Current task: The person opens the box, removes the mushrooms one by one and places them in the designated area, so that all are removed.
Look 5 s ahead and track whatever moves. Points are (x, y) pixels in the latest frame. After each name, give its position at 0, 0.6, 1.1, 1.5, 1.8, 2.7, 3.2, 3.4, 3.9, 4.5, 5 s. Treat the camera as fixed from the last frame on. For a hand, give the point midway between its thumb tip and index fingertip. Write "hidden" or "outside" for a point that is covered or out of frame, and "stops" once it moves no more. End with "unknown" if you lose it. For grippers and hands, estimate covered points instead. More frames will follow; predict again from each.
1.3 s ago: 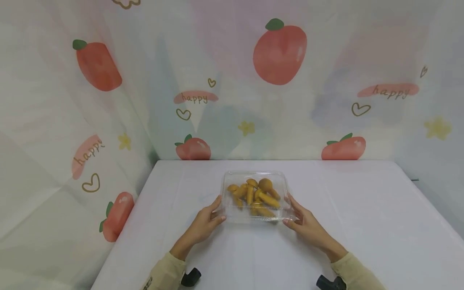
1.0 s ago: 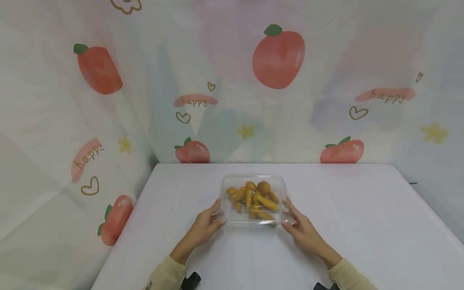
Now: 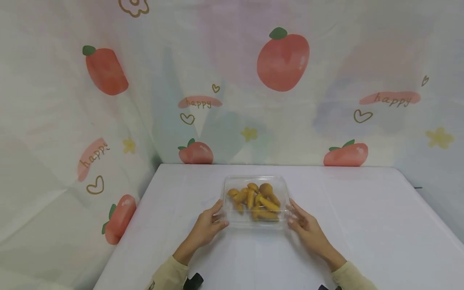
clear plastic clamshell box: (256, 203) (259, 208) (262, 214) (262, 216) (263, 217) (263, 216) (263, 212) (263, 210) (262, 206) (262, 203) (260, 200)
left hand: (234, 210) (234, 214) (234, 220) (233, 220) (233, 217) (230, 196) (230, 188) (231, 184) (233, 176) (234, 170) (233, 168)
right hand: (296, 209) (300, 214) (305, 221) (307, 223) (308, 220) (309, 202) (307, 193) (306, 188) (303, 182) (303, 176) (300, 171)

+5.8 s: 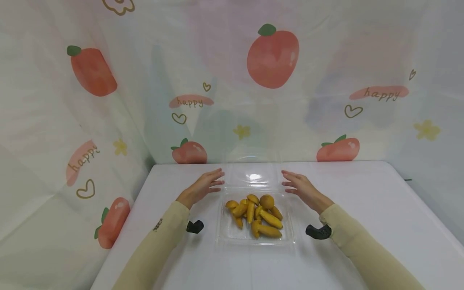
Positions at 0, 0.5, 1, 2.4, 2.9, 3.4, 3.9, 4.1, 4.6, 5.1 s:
left hand: (230, 171) (231, 175) (227, 176) (226, 192) (230, 205) (231, 211) unknown
right hand: (290, 172) (289, 175) (291, 175) (290, 185) (284, 191) (281, 196) (277, 199) (276, 200) stops

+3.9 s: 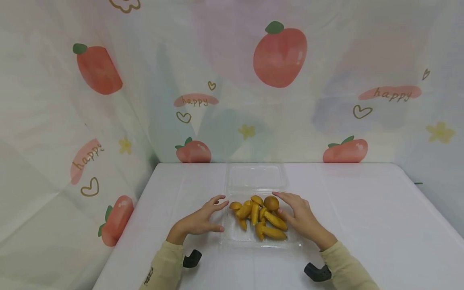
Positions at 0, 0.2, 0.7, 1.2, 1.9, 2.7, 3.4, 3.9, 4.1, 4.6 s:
yellow mushroom with brownish cap: (273, 205) (273, 205) (272, 205) (272, 206) (275, 200) (286, 197) (292, 193) (302, 189) (308, 187) (305, 201)
right hand: (282, 201) (281, 202) (281, 204) (280, 204) (281, 198) (290, 194) (298, 189) (309, 185) (315, 183) (312, 196)

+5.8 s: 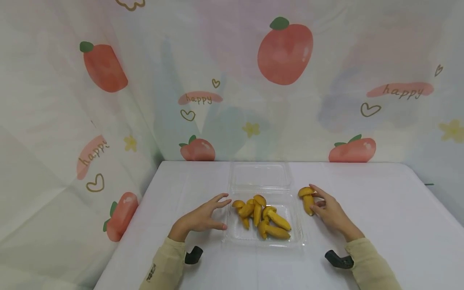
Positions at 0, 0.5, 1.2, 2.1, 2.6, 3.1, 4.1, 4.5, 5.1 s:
yellow mushroom with wide cap: (273, 231) (273, 231) (273, 231) (273, 231) (273, 231) (265, 230) (271, 222) (274, 219) (283, 210)
right hand: (317, 196) (320, 195) (320, 189) (291, 199) (273, 219) (269, 231) (272, 226) (279, 207) (289, 200)

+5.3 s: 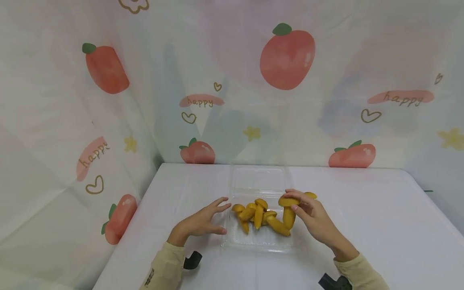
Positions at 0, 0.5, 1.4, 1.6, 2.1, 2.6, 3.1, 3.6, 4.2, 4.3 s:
yellow mushroom with wide cap: (289, 211) (310, 203) (325, 202) (327, 202) (328, 207) stops
right hand: (295, 200) (314, 192) (332, 191) (334, 191) (336, 199) (335, 199) (335, 199) (334, 198) (337, 197) (338, 195)

